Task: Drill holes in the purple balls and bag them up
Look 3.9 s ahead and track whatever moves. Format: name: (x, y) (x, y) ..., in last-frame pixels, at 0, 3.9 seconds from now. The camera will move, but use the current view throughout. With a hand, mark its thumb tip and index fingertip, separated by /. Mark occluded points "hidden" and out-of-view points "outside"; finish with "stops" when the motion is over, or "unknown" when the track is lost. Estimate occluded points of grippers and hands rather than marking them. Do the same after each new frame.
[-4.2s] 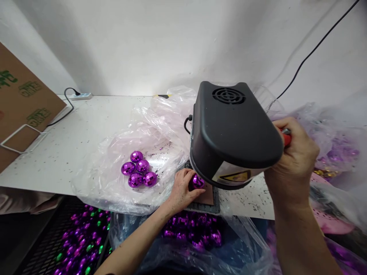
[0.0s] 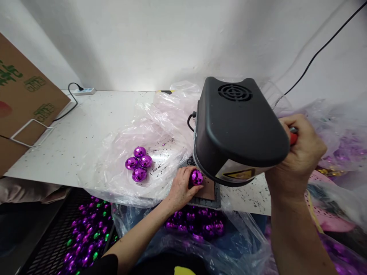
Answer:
purple faceted ball: (146, 161) (183, 187)
left hand: (201, 184)/(199, 170) (178, 181)/(187, 179)
right hand: (271, 124)/(267, 133) (282, 121)/(270, 132)

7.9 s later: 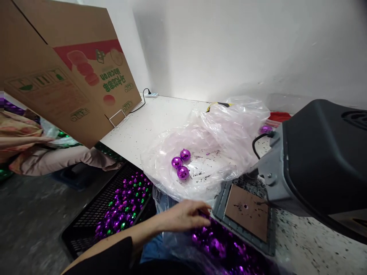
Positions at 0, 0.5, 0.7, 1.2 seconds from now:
purple faceted ball: (183, 173) (191, 173) (189, 161) (231, 198)
left hand: (209, 221)/(212, 211) (193, 178)/(196, 168) (189, 162)/(190, 155) (234, 194)/(234, 187)

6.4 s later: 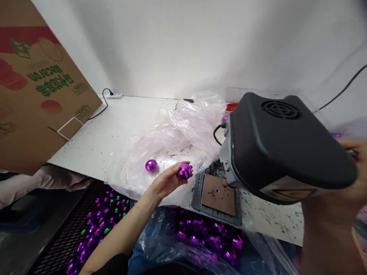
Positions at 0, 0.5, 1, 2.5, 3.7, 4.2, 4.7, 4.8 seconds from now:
purple faceted ball: (185, 171) (211, 188) (221, 190) (223, 189) (219, 190) hidden hidden hidden
red-handled drill press lever: (352, 154) (348, 158) (349, 159) (309, 236) (349, 157) (352, 155) (354, 153) (355, 153)
left hand: (182, 163)/(189, 163) (218, 194)/(213, 177) (224, 197)/(224, 182) (226, 196)/(225, 183) (225, 200)/(218, 186) (208, 228)/(201, 204) (155, 170)/(153, 164) (156, 168)/(154, 158)
right hand: (320, 143)/(312, 148) (321, 141)/(314, 148) (322, 141)/(315, 150) (281, 214)/(284, 214) (336, 149)/(320, 156) unknown

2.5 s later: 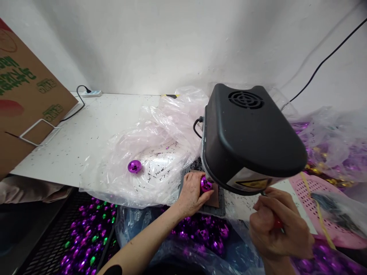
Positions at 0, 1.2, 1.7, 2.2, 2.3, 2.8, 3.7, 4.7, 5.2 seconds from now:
purple faceted ball: (135, 167) (135, 167) (135, 167) (133, 169) (137, 165) (184, 182) (202, 182) (206, 184) (206, 184)
red-handled drill press lever: (275, 221) (304, 144) (307, 142) (309, 140) (309, 140) (309, 146) (306, 146) (300, 202) hidden
left hand: (209, 190)/(208, 178) (207, 195)/(202, 181) (194, 223)/(188, 201) (136, 172)/(134, 165) (139, 169)/(136, 159) (177, 177)/(186, 178) (205, 188)/(203, 174) (210, 190)/(209, 179) (210, 190)/(209, 178)
right hand: (253, 203)/(255, 202) (294, 137)/(282, 145) unknown

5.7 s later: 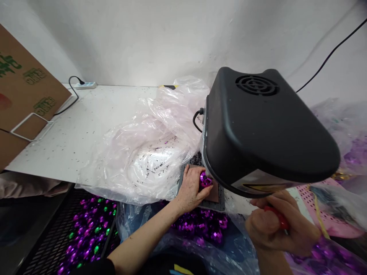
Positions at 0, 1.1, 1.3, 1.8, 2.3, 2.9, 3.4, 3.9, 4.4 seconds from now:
purple faceted ball: (206, 180) (206, 178) (204, 176) (158, 165) hidden hidden hidden hidden hidden
red-handled drill press lever: hidden hidden (328, 141) (321, 144) stops
left hand: (211, 186)/(208, 173) (209, 185)/(208, 171) (209, 184)/(206, 171) (148, 161)/(158, 158) (186, 238)/(190, 220) (157, 239)/(163, 221) (178, 218)/(181, 212) (171, 211)/(174, 201) (180, 225)/(183, 218)

